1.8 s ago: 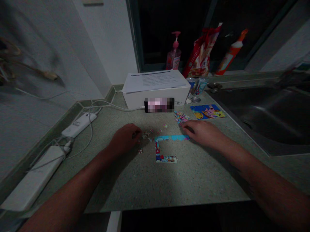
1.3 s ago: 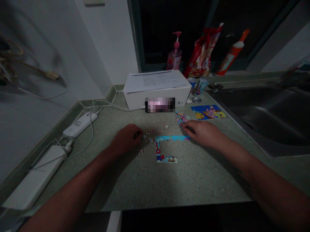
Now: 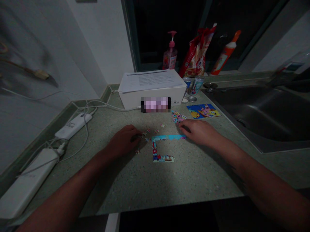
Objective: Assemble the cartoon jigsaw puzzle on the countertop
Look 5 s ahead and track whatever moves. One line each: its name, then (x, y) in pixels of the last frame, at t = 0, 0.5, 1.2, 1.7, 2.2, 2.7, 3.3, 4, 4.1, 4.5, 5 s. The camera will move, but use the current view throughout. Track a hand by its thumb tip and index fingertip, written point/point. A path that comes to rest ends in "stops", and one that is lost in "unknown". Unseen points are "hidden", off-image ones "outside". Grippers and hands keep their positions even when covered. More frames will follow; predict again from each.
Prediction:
left hand: (138, 138)/(142, 137) (139, 136)/(141, 134) (140, 134)/(144, 134) (134, 129)/(136, 130) (136, 133)/(137, 135) (140, 135)/(142, 135) (140, 135)/(142, 135) (139, 135)/(142, 135) (140, 135)/(142, 133) (133, 127)/(135, 119) (133, 131)/(136, 119)

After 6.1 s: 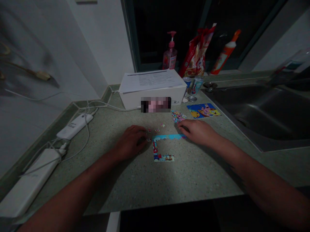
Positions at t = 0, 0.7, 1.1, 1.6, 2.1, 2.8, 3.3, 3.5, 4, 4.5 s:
left hand: (148, 141)/(147, 141) (147, 143)/(145, 144) (137, 136)/(143, 131) (140, 136)/(144, 134) (140, 134)/(144, 134) (141, 134)/(143, 134) (140, 134)/(144, 134) (140, 134)/(144, 134) (136, 132)/(140, 133) (135, 130)/(138, 124)

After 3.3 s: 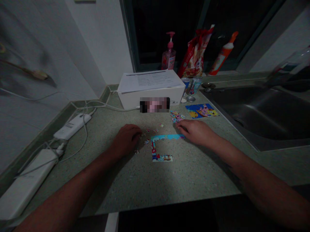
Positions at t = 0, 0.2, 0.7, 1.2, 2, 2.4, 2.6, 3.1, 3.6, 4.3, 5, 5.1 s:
left hand: (139, 135)/(142, 134) (138, 134)/(142, 134) (135, 133)/(138, 133) (134, 130)/(136, 124) (135, 132)/(138, 124) (133, 131)/(136, 124) (131, 132)/(133, 132) (134, 143)/(136, 143) (133, 144)/(131, 146) stops

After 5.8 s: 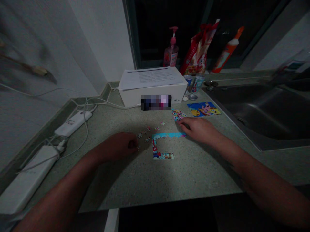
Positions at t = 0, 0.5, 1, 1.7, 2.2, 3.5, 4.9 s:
small white and pink puzzle piece: (138, 149) (137, 149) (138, 149) (154, 147) (159, 140) (185, 137) (185, 138)
left hand: (134, 149)/(134, 149) (135, 149)/(137, 149) (138, 150)/(137, 152) (153, 147)/(150, 145) (149, 138)/(148, 137) (133, 124)/(134, 122) (134, 125)/(134, 122)
right hand: (181, 125)/(179, 127) (181, 125)/(178, 127) (178, 124)/(173, 125) (158, 155)/(154, 147) (163, 144)/(159, 138) (188, 140)/(186, 137) (189, 141)/(183, 138)

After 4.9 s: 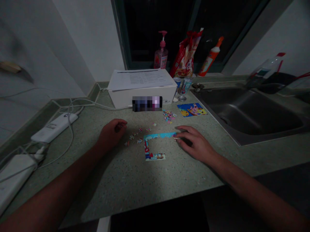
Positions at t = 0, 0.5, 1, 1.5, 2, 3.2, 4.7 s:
left hand: (125, 127)/(126, 124) (125, 127)/(126, 124) (125, 127)/(126, 125) (126, 129)/(127, 127) (126, 130)/(129, 130) (130, 135)/(133, 135) (132, 136)/(134, 137)
right hand: (179, 141)/(174, 138) (186, 121)/(181, 117) (173, 112)/(169, 110) (174, 112)/(169, 112) (172, 114)/(167, 113) stops

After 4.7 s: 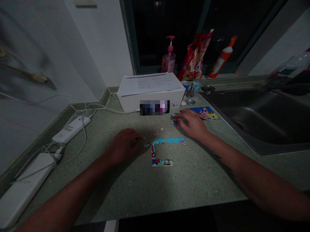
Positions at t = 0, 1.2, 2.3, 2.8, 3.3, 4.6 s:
left hand: (140, 140)/(141, 141) (143, 150)/(148, 146) (145, 152)/(146, 147) (143, 151)/(145, 148) (143, 152)/(145, 148) (142, 149)/(144, 146)

